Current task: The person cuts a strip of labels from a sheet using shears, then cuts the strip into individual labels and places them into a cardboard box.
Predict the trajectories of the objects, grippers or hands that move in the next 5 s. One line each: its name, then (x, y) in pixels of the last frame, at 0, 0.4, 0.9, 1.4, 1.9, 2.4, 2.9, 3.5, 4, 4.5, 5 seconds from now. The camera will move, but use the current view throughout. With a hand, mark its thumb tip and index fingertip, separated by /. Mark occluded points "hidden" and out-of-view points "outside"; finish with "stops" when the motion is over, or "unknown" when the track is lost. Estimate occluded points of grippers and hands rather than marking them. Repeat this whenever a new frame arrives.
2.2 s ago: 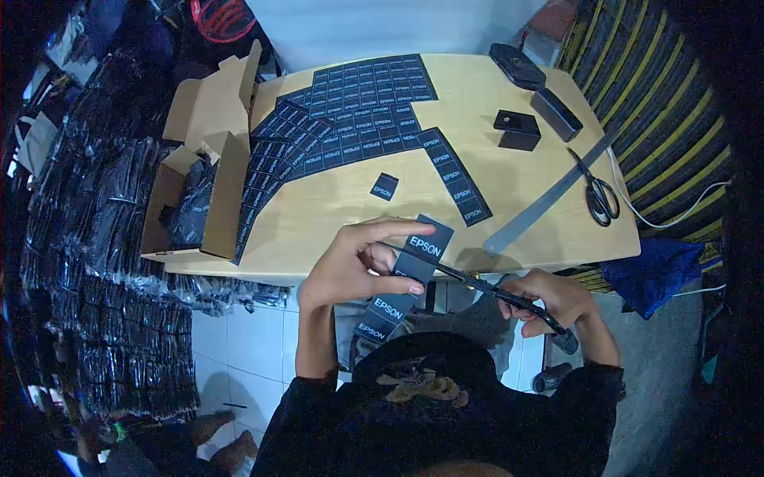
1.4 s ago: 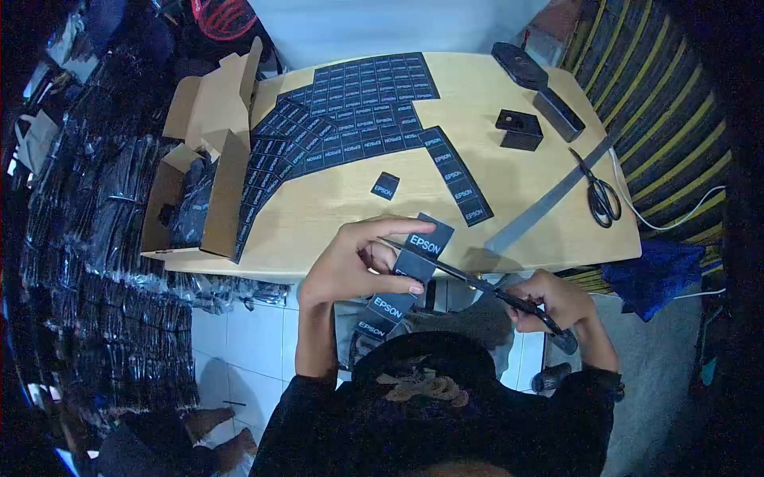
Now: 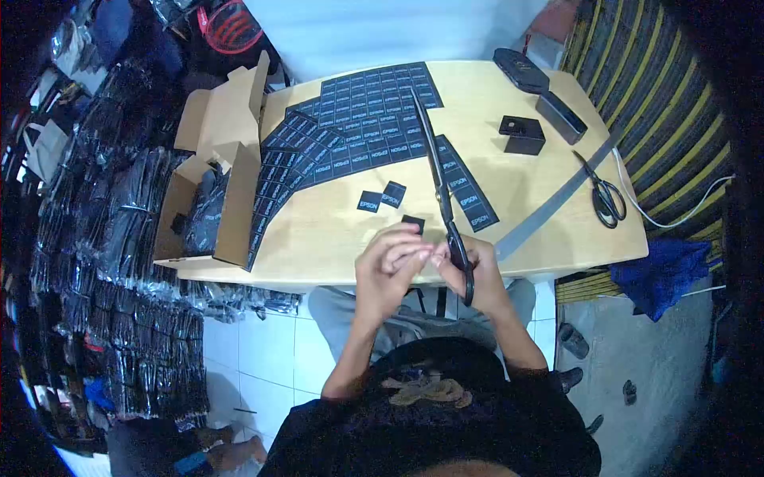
large black shears: (443, 200) (482, 235) (418, 247) (504, 262) (527, 249) (507, 246) (499, 325) (488, 358) (489, 339) stops
black Epson label strip: (409, 241) (405, 253) (417, 304) hidden hidden hidden hidden hidden hidden hidden hidden
black Epson label strip: (466, 184) (466, 184) (466, 184) (466, 184) (465, 182) (453, 206) (451, 229) (459, 241) (468, 249) stops
left hand: (422, 260)/(414, 233) (420, 293)/(418, 249) (422, 285)/(426, 271) (411, 286)/(408, 281) (477, 215)/(471, 191) (460, 251)/(455, 219) (451, 301)/(455, 311) (466, 289)/(468, 293) (478, 298)/(477, 301) stops
right hand: (434, 260)/(439, 261) (474, 288)/(480, 285) (426, 326)/(431, 290) (481, 326)/(494, 294) (499, 304)/(512, 279) (485, 308)/(492, 284) (485, 372)/(497, 366) (487, 402)/(491, 389) (486, 388)/(490, 374) (484, 381)/(485, 371) (484, 380)/(486, 369)

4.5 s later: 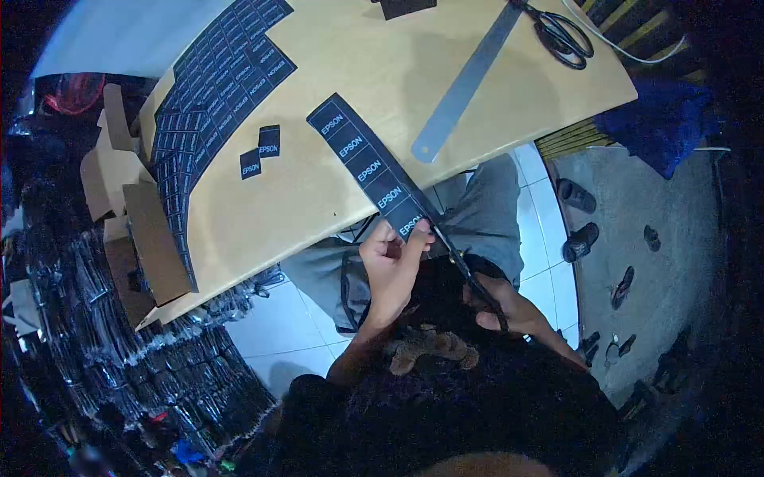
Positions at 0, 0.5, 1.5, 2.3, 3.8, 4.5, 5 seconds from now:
large black shears: (456, 258) (455, 257) (452, 259) (447, 257) (442, 246) (442, 241) (441, 238)
black Epson label strip: (371, 169) (372, 172) (374, 173) (369, 170) (381, 167) (393, 178) (400, 186)
left hand: (425, 224)/(421, 225) (424, 226)/(421, 223) (422, 229)/(422, 229) (412, 217)/(415, 213) (416, 209)/(417, 198) (424, 216)/(427, 218) (422, 215)/(426, 219)
right hand: (468, 323)/(471, 300) (469, 320)/(472, 298) (471, 315)/(470, 306) (460, 314)/(466, 306) (449, 303)/(455, 299) (447, 296)/(451, 294) (445, 294)/(450, 291)

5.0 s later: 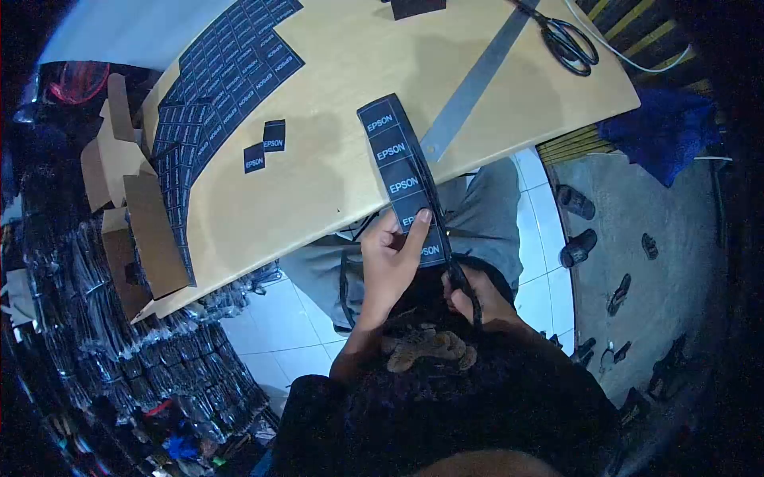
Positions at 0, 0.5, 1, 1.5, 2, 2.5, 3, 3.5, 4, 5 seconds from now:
large black shears: (443, 237) (442, 234) (443, 234) (443, 231) (445, 231) (443, 230) (441, 227) (440, 228) (440, 227) (455, 210)
black Epson label strip: (405, 184) (405, 186) (413, 201) (412, 199) (417, 208) (416, 209) (411, 197) (413, 201) (414, 203) (417, 210)
left hand: (425, 214)/(429, 218) (417, 206)/(416, 218) (425, 214)/(424, 221) (417, 194)/(414, 207) (424, 204)/(424, 212) (426, 207)/(424, 209) (416, 183)/(411, 176) (418, 191)/(413, 185) (420, 194)/(417, 186) (427, 218)/(418, 181)
right hand: (446, 294)/(450, 291) (445, 291)/(446, 285) (445, 289)/(444, 283) (445, 288)/(441, 279) (446, 287)/(441, 274) (445, 281)/(435, 269) (447, 284)/(445, 280) (445, 280)/(440, 277) (440, 276)/(439, 277) (455, 264)/(455, 271)

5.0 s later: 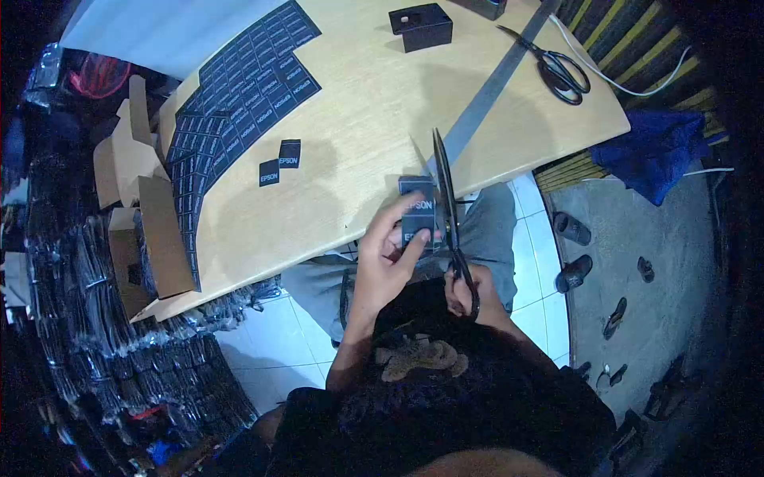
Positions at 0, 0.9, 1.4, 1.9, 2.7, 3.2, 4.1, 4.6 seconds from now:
large black shears: (452, 229) (465, 258) (439, 251) (435, 249) (455, 210) (349, 174) (413, 228) (414, 249)
black Epson label strip: (418, 227) (343, 246) (346, 254) (344, 253) (314, 233) (310, 240) (246, 259) (293, 279)
single black Epson label: hidden hidden hidden hidden (285, 183) (278, 178) (264, 170) (264, 170)
left hand: (427, 234)/(420, 201) (347, 269)/(334, 208) (355, 278)/(349, 212) (354, 276)/(349, 209) (318, 210)/(290, 154) (313, 236)/(246, 167) (264, 268)/(221, 224) (308, 296)/(291, 241)
right hand: (451, 278)/(451, 286) (526, 329)/(515, 282) (501, 310)/(510, 281) (496, 305)/(509, 277) (480, 274)/(497, 258) (358, 261)/(360, 235) (467, 319)/(457, 260) (487, 320)/(477, 275)

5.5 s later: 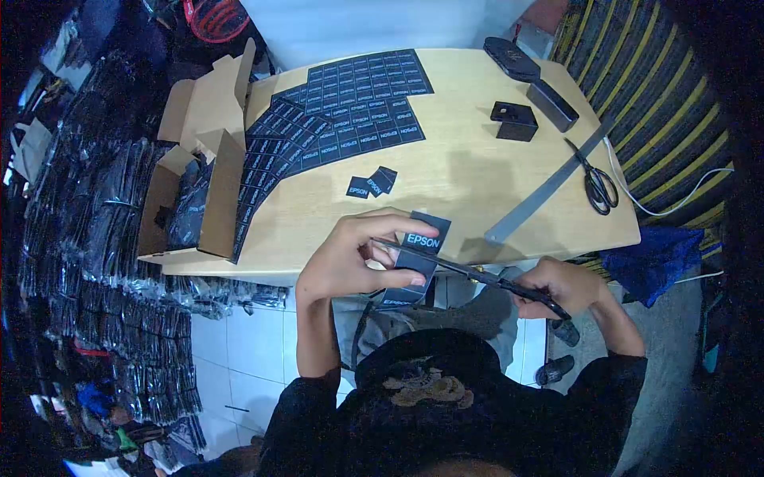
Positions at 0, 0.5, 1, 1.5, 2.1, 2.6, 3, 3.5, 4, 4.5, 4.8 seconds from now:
large black shears: (477, 274) (497, 262) (447, 216) (453, 201) (483, 274) (485, 277) (484, 276) (484, 273) (499, 260) (446, 227) (418, 211)
black Epson label strip: (415, 262) (380, 255) (416, 256) (419, 242) (403, 256) (418, 267) (418, 266) (417, 265) (380, 249) (355, 246) (417, 260)
single black Epson label: hidden hidden hidden hidden hidden hidden hidden hidden (368, 198) (347, 207) (347, 207)
left hand: (418, 283)/(430, 232) (386, 234)/(386, 198) (419, 255)/(401, 188) (426, 260)/(423, 232) (407, 264)/(409, 209) (420, 283)/(435, 232) (420, 282)/(437, 232) (420, 279)/(438, 231) (390, 241)/(380, 184) (362, 233)/(325, 176) (418, 254)/(391, 186)
right hand: (516, 320)/(529, 308) (524, 310)/(537, 302) (446, 292)/(448, 275) (447, 261)/(454, 265) (524, 336)/(522, 304) (528, 335)/(523, 305) (524, 331)/(527, 306) (520, 317)/(536, 301) (528, 307)/(548, 298) (462, 291)/(466, 275) (427, 273)/(433, 272)

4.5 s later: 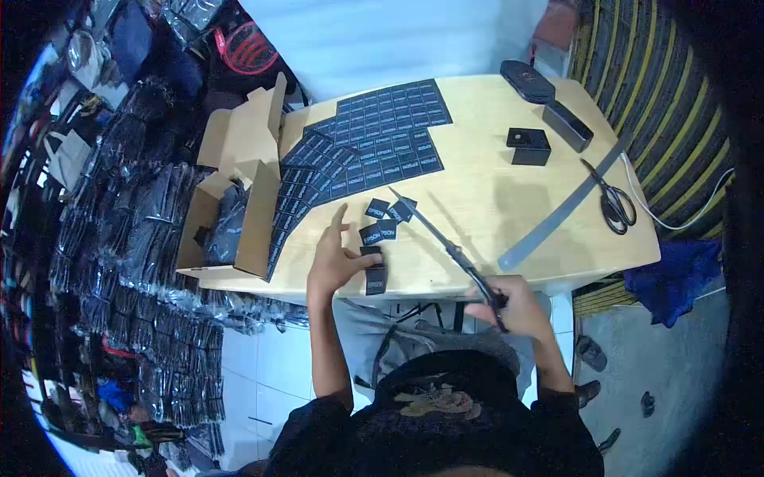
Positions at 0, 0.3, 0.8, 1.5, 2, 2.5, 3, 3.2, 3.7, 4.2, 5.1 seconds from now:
large black shears: (455, 253) (426, 238) (458, 235) (503, 302) (482, 318) (477, 306) (474, 304) (474, 302) (471, 298) (500, 287) (474, 279)
black Epson label strip: (375, 270) (425, 283) (448, 281) (407, 276) (423, 290) (423, 283) (421, 280) (422, 278) (420, 274) (386, 239) hidden
left hand: (380, 259)/(348, 207) (425, 278)/(402, 216) (454, 292)/(456, 273) (419, 294)/(404, 251) (422, 312)/(433, 268) (424, 305)/(435, 263) (423, 303)/(433, 261) (424, 303)/(434, 258) (421, 293)/(430, 253) (390, 242)/(378, 218) (399, 225)/(395, 221)
right hand: (468, 313)/(474, 298) (433, 295)/(441, 294) (459, 296)/(463, 297) (508, 367)/(509, 340) (512, 373)/(512, 346) (509, 365)/(510, 337) (506, 356)/(510, 333) (507, 356)/(510, 331) (500, 338)/(517, 327) (517, 331)/(534, 329) (484, 318)/(493, 322)

